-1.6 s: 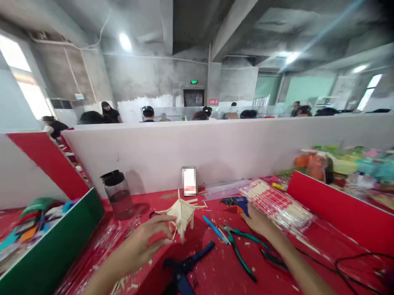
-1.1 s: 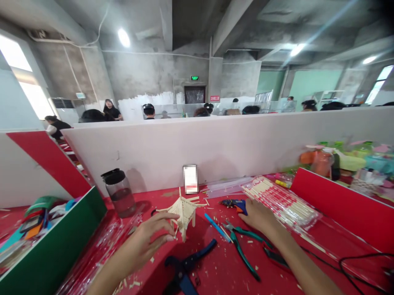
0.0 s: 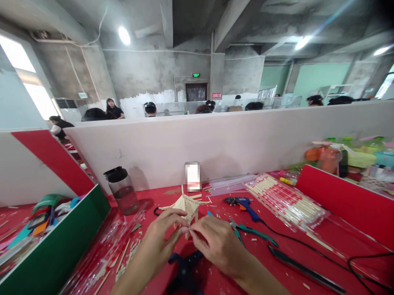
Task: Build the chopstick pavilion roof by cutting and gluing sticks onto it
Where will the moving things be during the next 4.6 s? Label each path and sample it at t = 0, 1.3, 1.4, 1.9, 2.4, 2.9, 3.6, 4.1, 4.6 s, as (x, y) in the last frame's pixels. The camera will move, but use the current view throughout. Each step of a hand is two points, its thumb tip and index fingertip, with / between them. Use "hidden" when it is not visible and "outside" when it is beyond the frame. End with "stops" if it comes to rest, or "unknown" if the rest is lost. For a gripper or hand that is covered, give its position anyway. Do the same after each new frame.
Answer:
left hand: (185, 225)/(188, 230) (186, 220)/(177, 227) (186, 220)/(177, 227) (186, 220)/(177, 226) stops

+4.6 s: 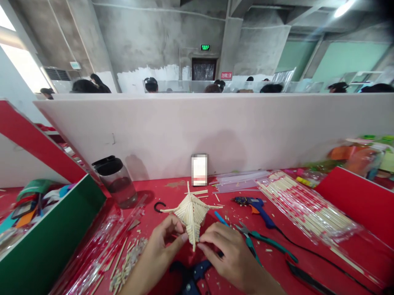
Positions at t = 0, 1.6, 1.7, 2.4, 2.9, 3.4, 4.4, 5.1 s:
short chopstick piece: hidden hidden hidden hidden hidden hidden (163, 249) (194, 261)
left hand: (192, 232)/(182, 235) (184, 242)/(185, 250) (185, 242)/(184, 252) (177, 230)/(177, 241) (121, 249)/(133, 233) (128, 243)/(139, 232) (166, 246)/(161, 251) (192, 260)/(191, 265)

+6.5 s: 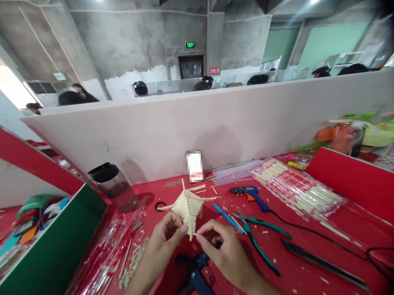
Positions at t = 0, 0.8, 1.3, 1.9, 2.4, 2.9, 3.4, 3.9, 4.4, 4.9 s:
light blue marker pen: (227, 218) (227, 218) (227, 218) (227, 218) (227, 218) (227, 218) (227, 218) (219, 213) (224, 198) (224, 203)
left hand: (188, 225)/(181, 232) (189, 225)/(182, 230) (189, 226)/(183, 231) (190, 226)/(183, 230) (191, 225)/(183, 230) (186, 235)/(180, 243) (199, 242)/(197, 247) (190, 242)/(190, 238) (201, 243)/(200, 248) (215, 248)/(218, 246)
right hand: (197, 235)/(197, 239) (196, 236)/(198, 242) (195, 235)/(198, 241) (194, 235)/(197, 239) (194, 235)/(197, 239) (195, 235)/(197, 236) (228, 193)/(226, 198) (225, 218)/(224, 214) (223, 200)/(217, 204) (220, 204)/(213, 204)

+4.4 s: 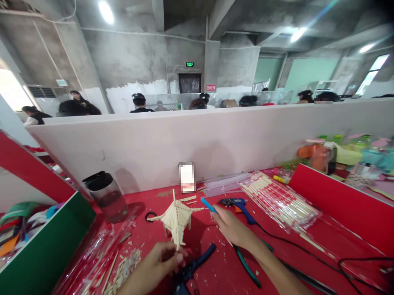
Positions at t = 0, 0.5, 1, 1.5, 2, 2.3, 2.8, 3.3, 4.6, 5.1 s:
light blue marker pen: (212, 210) (212, 214) (224, 224) (213, 244) (209, 244) stops
left hand: (187, 253)/(187, 260) (200, 258)/(204, 258) (195, 250)/(200, 248) (196, 248)/(195, 266) (192, 245)/(194, 268) stops
right hand: (211, 211)/(206, 215) (208, 215)/(202, 216) (210, 223)/(204, 223) (198, 241)/(199, 242) (194, 242)/(195, 243) (193, 243)/(195, 244) (193, 244)/(195, 246) (192, 245)/(195, 245) (191, 244)/(194, 245) (192, 241)/(194, 244)

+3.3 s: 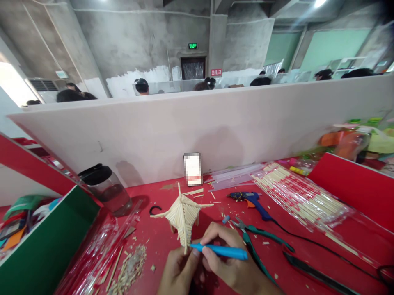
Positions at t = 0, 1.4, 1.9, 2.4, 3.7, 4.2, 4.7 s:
light blue marker pen: (220, 251) (219, 252) (220, 249) (219, 251) (234, 221) (249, 288) (253, 283)
right hand: (202, 249)/(205, 250) (201, 249)/(204, 250) (201, 246)/(204, 248) (202, 247)/(204, 249) (230, 227)/(223, 229) outside/(222, 285) (246, 269)/(231, 264)

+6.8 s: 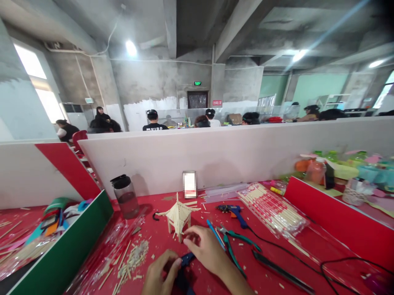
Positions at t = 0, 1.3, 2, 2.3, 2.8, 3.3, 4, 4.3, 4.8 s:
short chopstick piece: (182, 234) (184, 235) (185, 237) (185, 237) (183, 261) (185, 270) (184, 268) (171, 257) (153, 243)
left hand: (182, 258)/(181, 271) (177, 256)/(175, 236) (182, 251)/(174, 235) (181, 248)/(173, 233) (179, 262)/(183, 262) (183, 270)/(187, 275) (178, 270)/(183, 273) (165, 262)/(172, 261) (148, 251)/(152, 247)
right hand: (186, 240)/(183, 238) (186, 235)/(184, 241) (185, 236)/(188, 242) (186, 238)/(188, 243) (189, 260)/(188, 268) (191, 267)/(188, 275) (190, 269)/(186, 271) outside/(185, 257) (188, 293)/(186, 259)

